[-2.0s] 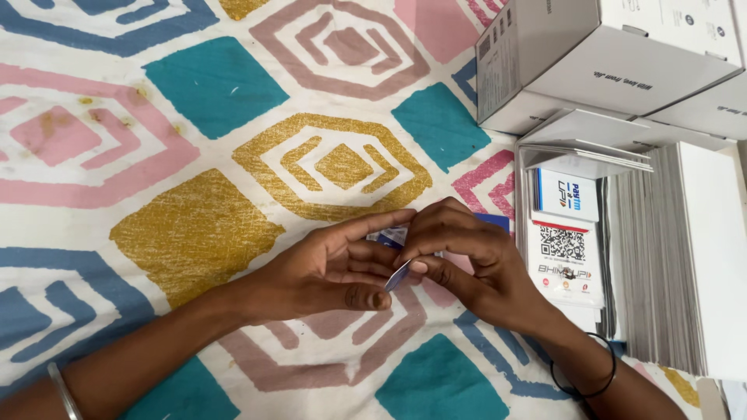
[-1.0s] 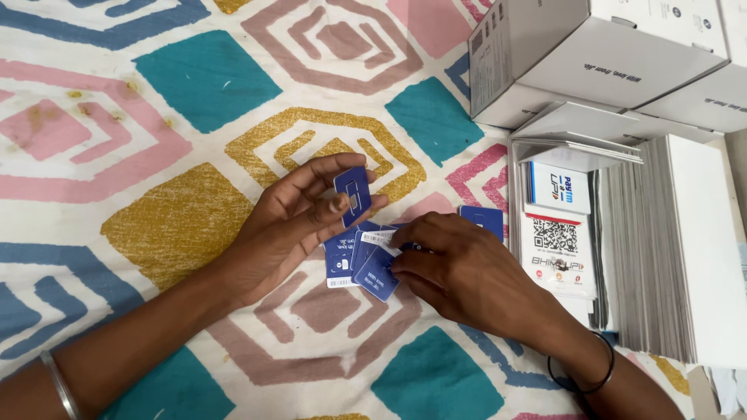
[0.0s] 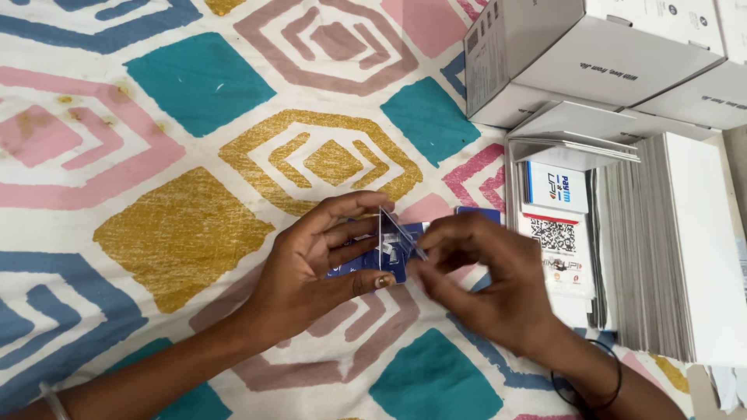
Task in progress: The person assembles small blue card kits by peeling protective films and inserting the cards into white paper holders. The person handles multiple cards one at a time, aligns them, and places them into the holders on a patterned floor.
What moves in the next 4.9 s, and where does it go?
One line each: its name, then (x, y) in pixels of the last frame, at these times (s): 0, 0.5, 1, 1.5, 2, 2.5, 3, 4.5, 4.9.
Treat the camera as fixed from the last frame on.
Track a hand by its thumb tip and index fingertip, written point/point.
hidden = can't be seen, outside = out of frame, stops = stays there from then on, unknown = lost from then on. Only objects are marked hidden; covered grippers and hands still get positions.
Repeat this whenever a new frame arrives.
blue SIM card: (404, 237) (385, 258) (378, 269) (375, 277) (344, 202) (345, 202) (370, 235) hidden hidden
blue SIM card: (366, 261) (366, 261) (366, 261) (366, 261) (366, 261) (383, 255) (383, 235) (415, 269) (506, 226)
left hand: (383, 285)/(382, 204) (374, 266)/(389, 210) (369, 280)/(394, 240) (365, 276)/(385, 255) (334, 205)/(353, 170) (338, 210)/(354, 170) (377, 261)/(390, 196) (394, 268)/(422, 243) (457, 194)/(455, 158)
right hand: (420, 271)/(424, 240) (394, 304)/(385, 242) (389, 293)/(373, 232) (386, 302)/(365, 237) (372, 316)/(368, 247) (397, 295)/(388, 235) (416, 257)/(386, 230) (424, 298)/(408, 227) (510, 249)/(504, 197)

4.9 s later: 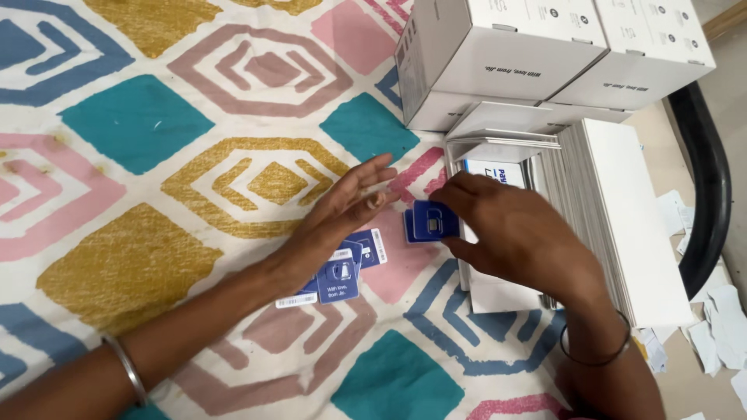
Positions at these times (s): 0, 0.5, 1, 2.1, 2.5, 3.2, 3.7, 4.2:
left hand: (377, 197)/(388, 160) (390, 220)/(398, 168) (411, 233)/(409, 171) (409, 243)/(409, 185) (414, 249)/(411, 185) stops
right hand: (449, 241)/(438, 193) (441, 238)/(431, 209) (439, 244)/(428, 199) (475, 207)/(429, 172) (474, 217)/(429, 175) (435, 250)/(426, 192) (427, 249)/(422, 199) (419, 243)/(423, 201)

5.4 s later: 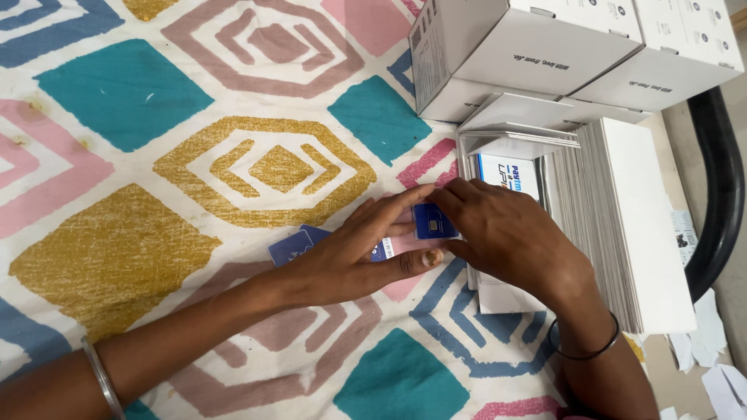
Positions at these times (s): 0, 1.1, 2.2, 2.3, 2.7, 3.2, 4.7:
blue SIM card: hidden hidden (362, 270) (364, 261) (359, 207) (339, 211) (356, 240)
blue SIM card: hidden hidden (315, 286) (315, 286) (315, 286) (315, 286) (366, 252)
left hand: (432, 263)/(429, 187) (432, 264)/(429, 186) (322, 211)/(347, 193) (328, 211)/(359, 210) (325, 214)/(356, 214) (325, 214)/(350, 184) (345, 250)/(367, 198)
right hand: (440, 248)/(434, 190) (433, 245)/(429, 197) (384, 305)/(352, 215) (384, 294)/(360, 216) (387, 222)/(374, 183) (380, 218)/(391, 185) (375, 273)/(347, 204)

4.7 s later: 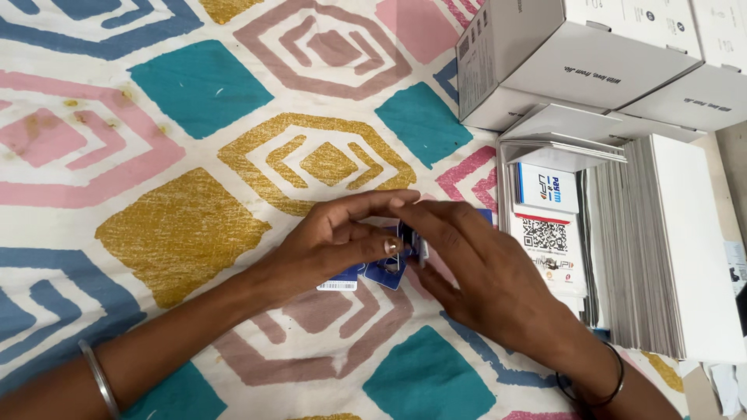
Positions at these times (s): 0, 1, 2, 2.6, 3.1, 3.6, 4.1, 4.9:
blue SIM card: (416, 245) (398, 234) (370, 198) (368, 195) (363, 191) (365, 192) (363, 193) (385, 228)
blue SIM card: (386, 271) (386, 271) (386, 271) (399, 257) (449, 413) hidden hidden hidden
blue SIM card: (411, 246) (411, 246) (411, 246) (411, 246) (411, 246) (411, 246) (411, 249) (409, 230)
left hand: (392, 244)/(413, 198) (393, 252)/(408, 183) (369, 208)/(383, 170) (367, 206)/(381, 168) (360, 200)/(374, 165) (360, 201)/(374, 166) (358, 197)/(375, 164) (381, 228)/(410, 189)
right hand: (419, 268)/(400, 199) (404, 265)/(400, 200) (392, 301)/(376, 239) (402, 289)/(386, 230) outside/(420, 387) (447, 237)/(438, 204) (422, 286)/(399, 225) (426, 259)/(423, 206)

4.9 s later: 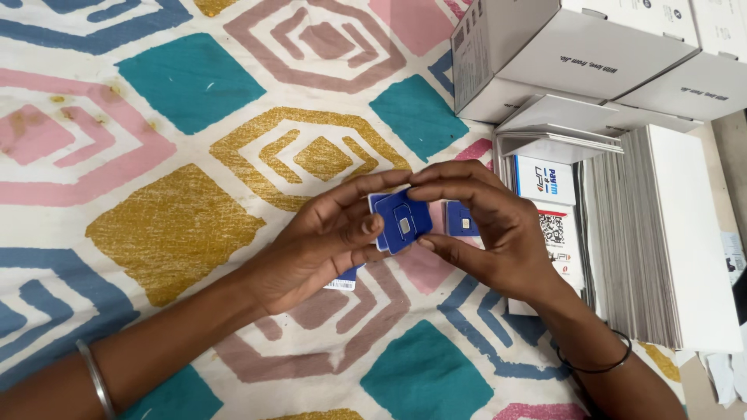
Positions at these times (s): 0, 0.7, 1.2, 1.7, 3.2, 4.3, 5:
blue SIM card: (403, 220) (391, 225) (356, 168) (356, 181) (392, 237) hidden hidden
blue SIM card: (341, 278) (341, 278) (341, 278) (337, 271) (402, 234) (394, 237) (500, 226)
left hand: (374, 218)/(403, 180) (374, 236)/(404, 177) (348, 179)/(363, 135) (346, 184)/(365, 150) (387, 248)/(415, 207) (384, 247)/(406, 192) (458, 240)/(467, 192)
right hand: (421, 250)/(416, 196) (401, 261)/(398, 193) (390, 261)/(393, 215) (356, 310)/(350, 267) (416, 236)/(416, 215) (393, 271)/(392, 203) (488, 256)/(486, 194)

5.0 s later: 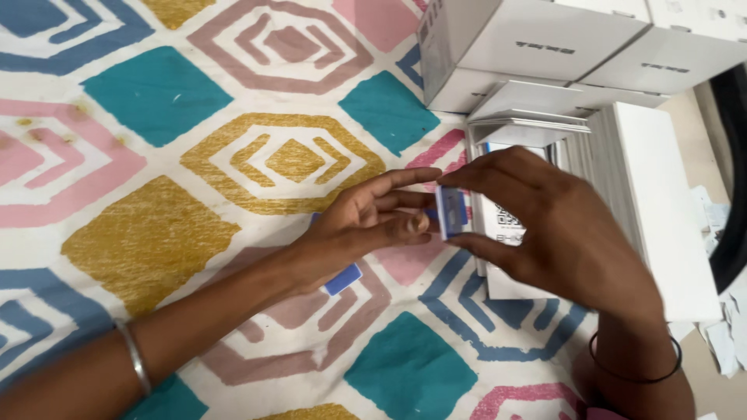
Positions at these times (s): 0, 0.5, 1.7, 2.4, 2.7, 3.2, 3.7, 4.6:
blue SIM card: (452, 212) (454, 218) (444, 215) (425, 218) stops
blue SIM card: (341, 278) (341, 278) hidden (328, 271) (330, 262) (338, 208) (326, 201) (315, 191)
blue SIM card: hidden (314, 250) (314, 250) (314, 250) (314, 250) (314, 250) (314, 250) (320, 267)
left hand: (423, 229)/(435, 179) (418, 215)/(422, 181) (428, 225)/(437, 189) (353, 204)/(367, 191) (324, 206)/(339, 187) (331, 213)/(350, 173) (319, 202)/(334, 171) (296, 181)/(320, 160)
right hand: (455, 242)/(448, 181) (455, 239)/(450, 196) (451, 239)/(451, 200) (330, 301)/(330, 238) (346, 291)/(325, 235) (365, 253)/(358, 218) (363, 291)/(353, 278) (325, 305)/(304, 252)

